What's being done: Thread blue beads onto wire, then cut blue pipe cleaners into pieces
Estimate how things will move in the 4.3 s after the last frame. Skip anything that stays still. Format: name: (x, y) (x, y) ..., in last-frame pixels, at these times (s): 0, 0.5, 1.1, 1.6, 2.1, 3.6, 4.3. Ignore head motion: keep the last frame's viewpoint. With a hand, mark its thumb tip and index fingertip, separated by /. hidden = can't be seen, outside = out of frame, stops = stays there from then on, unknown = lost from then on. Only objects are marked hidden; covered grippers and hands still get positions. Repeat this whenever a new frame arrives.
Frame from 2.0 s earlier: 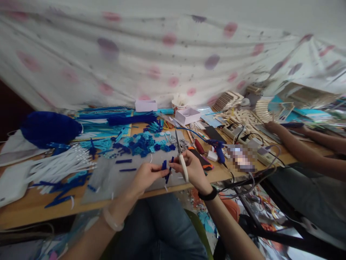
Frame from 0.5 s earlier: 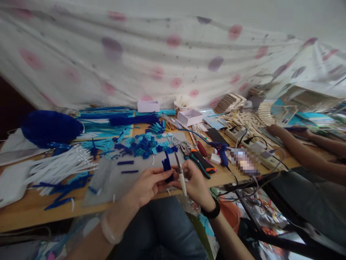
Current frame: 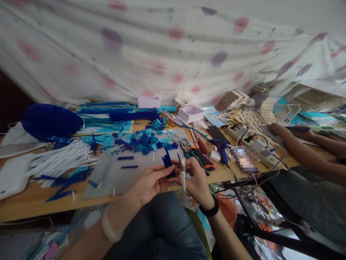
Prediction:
white-handled scissors: (183, 172) (183, 171) (184, 170) (187, 170) (181, 172) (178, 166) (177, 158)
bunch of short blue pipe cleaner pieces: (169, 165) (168, 163) (170, 162) (160, 162) (160, 165) (153, 159) (162, 171)
left hand: (173, 168)/(176, 167) (173, 167)/(175, 166) (179, 168)/(178, 168) (165, 169)/(164, 170) (164, 172)/(162, 176) (160, 163)/(157, 166) (169, 173)/(170, 175)
right hand: (169, 177)/(184, 170) (171, 176)/(184, 171) (172, 176)/(187, 170) (180, 183)/(188, 172) (178, 182)/(183, 176) (176, 170)/(184, 171) (157, 194)/(165, 145)

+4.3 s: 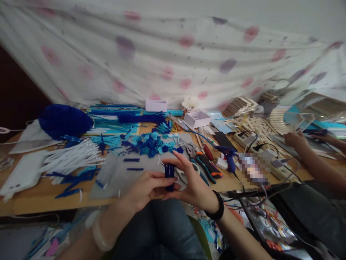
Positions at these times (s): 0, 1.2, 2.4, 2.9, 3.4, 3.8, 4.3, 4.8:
bunch of short blue pipe cleaner pieces: (170, 176) (168, 180) (158, 182) (163, 181) (161, 187) (160, 187) (158, 187) (158, 187)
pair of short blue pipe cleaner pieces: (132, 160) (132, 160) (132, 160) (132, 160) (132, 160) (134, 154) (133, 150) (130, 156)
left hand: (176, 179)/(177, 181) (172, 179)/(174, 182) (165, 189)/(165, 185) (138, 167)/(142, 164) (128, 163)/(133, 159) (134, 155)/(132, 156) (136, 153)/(131, 153) (135, 158)/(130, 153)
right hand: (164, 200)/(174, 151) (164, 198)/(167, 158) (154, 176)/(151, 176) (159, 174)/(155, 174) (157, 178)/(153, 180) (155, 177)/(151, 179) (153, 175)/(149, 180) (152, 176)/(148, 180)

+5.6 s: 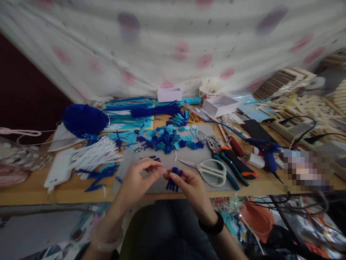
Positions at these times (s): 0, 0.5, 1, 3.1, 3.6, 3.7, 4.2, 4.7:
bunch of short blue pipe cleaner pieces: (174, 180) (151, 165) stops
long blue pipe cleaner: hidden hidden hidden (160, 88) (164, 86) (182, 115) (189, 142) (194, 143)
short blue pipe cleaner piece: hidden (177, 184) (194, 187) hidden (222, 176) (214, 175) (190, 199) (190, 203)
left hand: (162, 167)/(164, 165) (154, 168)/(156, 166) (157, 158)/(160, 159) (153, 94)/(152, 94) (169, 85)/(169, 93) (186, 111)/(183, 119) (194, 152)/(192, 157) (193, 159)/(191, 156)
right hand: (170, 173)/(166, 171) (169, 178)/(168, 174) (192, 187)/(183, 186) unknown

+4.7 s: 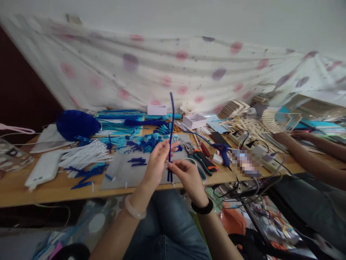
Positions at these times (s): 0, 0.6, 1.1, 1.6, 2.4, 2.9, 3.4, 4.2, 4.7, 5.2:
long blue pipe cleaner: (171, 136) (188, 136) (190, 139) (193, 143) (187, 149) (185, 154) (183, 148) (162, 142) (166, 138) (163, 139)
short blue pipe cleaner piece: (168, 174) (176, 161) (175, 163) (176, 165) (167, 168) (159, 168) (160, 173) (166, 163) stops
left hand: (170, 145)/(170, 145) (177, 167)/(174, 168) (176, 170)/(172, 165) (173, 174)/(172, 172) (162, 172)/(161, 175) (159, 171)/(160, 166) (167, 167)/(167, 171) (170, 156)/(166, 157) (171, 157)/(168, 158) (170, 157)/(170, 158)
right hand: (168, 164)/(169, 166) (175, 155)/(176, 159) (174, 157)/(178, 156) (175, 160)/(176, 158) (170, 160)/(172, 164) (165, 162)/(169, 163) (164, 161)/(167, 164) (165, 173)/(165, 154) (164, 176)/(165, 153) (163, 174)/(164, 152)

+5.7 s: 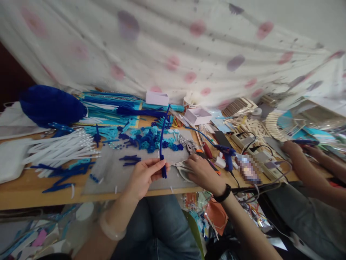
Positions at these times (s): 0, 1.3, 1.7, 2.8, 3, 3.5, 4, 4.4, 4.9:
white-handled scissors: (183, 169) (195, 165) (190, 162) (177, 165) (177, 163) (174, 176) stops
long blue pipe cleaner: (162, 139) (193, 129) (191, 142) (172, 140) (172, 140) (171, 141) (176, 139) (200, 141) (192, 189)
short blue pipe cleaner piece: (163, 166) (168, 161) (169, 163) (160, 166) (146, 160) (136, 172) (131, 191) (151, 182) (159, 195)
left hand: (169, 161)/(167, 162) (179, 157)/(177, 160) (181, 159)/(179, 165) (170, 161)/(168, 166) (155, 153)/(153, 156) (141, 167)/(139, 166) (136, 185)/(135, 184) (158, 176)/(153, 176) (166, 187)/(162, 183)
right hand: (190, 172)/(187, 167) (215, 203)/(191, 170) (212, 191)/(190, 169) (176, 175)/(184, 176) (179, 174)/(181, 172) (176, 152)/(175, 157) (173, 143)/(174, 148) (182, 155)/(182, 144) (165, 175)/(166, 157)

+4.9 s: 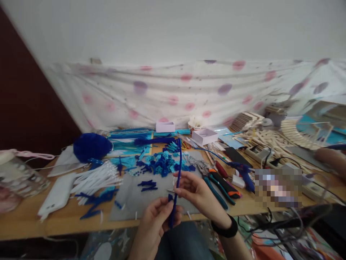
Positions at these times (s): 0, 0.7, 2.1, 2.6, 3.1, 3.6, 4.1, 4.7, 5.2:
white-handled scissors: (174, 191) (174, 191) (174, 191) (174, 191) (174, 191) (187, 188) (185, 183) (187, 186) (192, 195)
long blue pipe cleaner: (178, 181) (181, 182) (169, 177) (169, 178) (175, 173) (164, 168) (141, 160) (152, 156) (173, 166)
short blue pipe cleaner piece: (170, 209) (175, 213) (170, 203) (171, 204) (173, 200) (166, 198) (152, 191) (165, 182) (180, 190)
left hand: (175, 200)/(173, 199) (182, 204)/(182, 202) (179, 198)/(177, 195) (179, 199)/(178, 197) (181, 197)/(181, 197) (172, 193)/(172, 194) (158, 184)/(160, 188) (172, 177)/(173, 180) (187, 188)/(185, 186)
right hand: (173, 189)/(173, 174) (175, 194)/(174, 179) (170, 232)/(170, 181) (170, 226)/(170, 181) (170, 223)/(171, 182) (191, 197)/(186, 189) (198, 189)/(193, 185) (185, 205)/(196, 183) (185, 202)/(199, 186)

